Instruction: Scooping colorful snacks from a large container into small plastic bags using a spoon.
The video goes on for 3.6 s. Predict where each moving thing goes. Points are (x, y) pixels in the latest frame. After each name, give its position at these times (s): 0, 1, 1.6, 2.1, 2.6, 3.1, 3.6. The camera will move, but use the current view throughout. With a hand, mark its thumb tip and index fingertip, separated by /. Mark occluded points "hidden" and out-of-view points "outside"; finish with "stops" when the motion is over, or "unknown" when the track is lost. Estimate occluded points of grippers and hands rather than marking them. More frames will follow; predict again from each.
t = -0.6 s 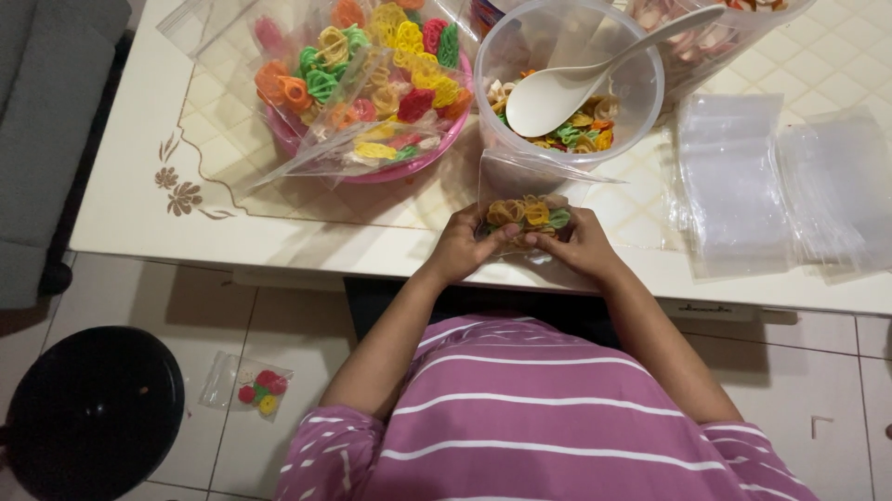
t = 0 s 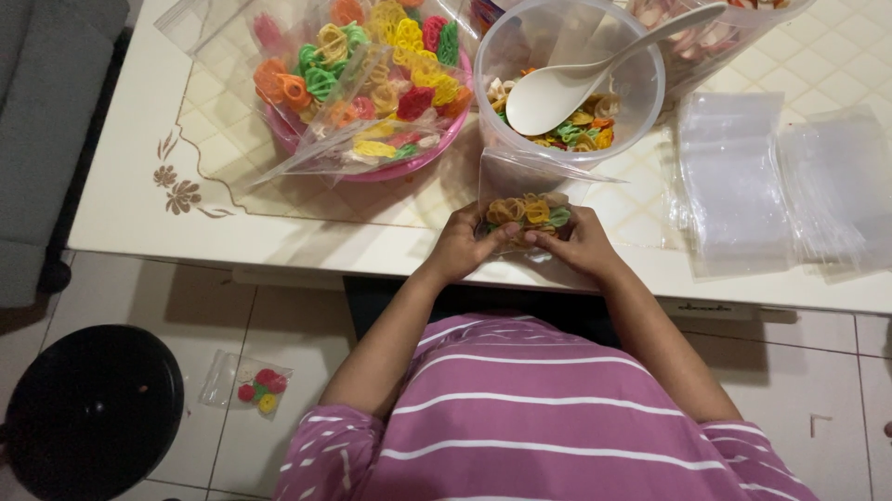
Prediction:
small clear plastic bag of colorful snacks: (527, 214) (527, 215) (530, 213) (527, 218) (517, 221) (514, 237) (528, 244)
left hand: (521, 229)/(516, 218) (519, 228)/(516, 214) (523, 238)/(516, 213) (521, 238)/(516, 217) (518, 227)/(510, 219) (516, 235)/(511, 235) (523, 253)/(518, 237)
right hand: (525, 233)/(530, 222) (523, 233)/(530, 226) (525, 234)/(536, 231) (529, 233)/(544, 237) (522, 236)/(537, 238) (529, 231)/(535, 226) (546, 259)/(543, 246)

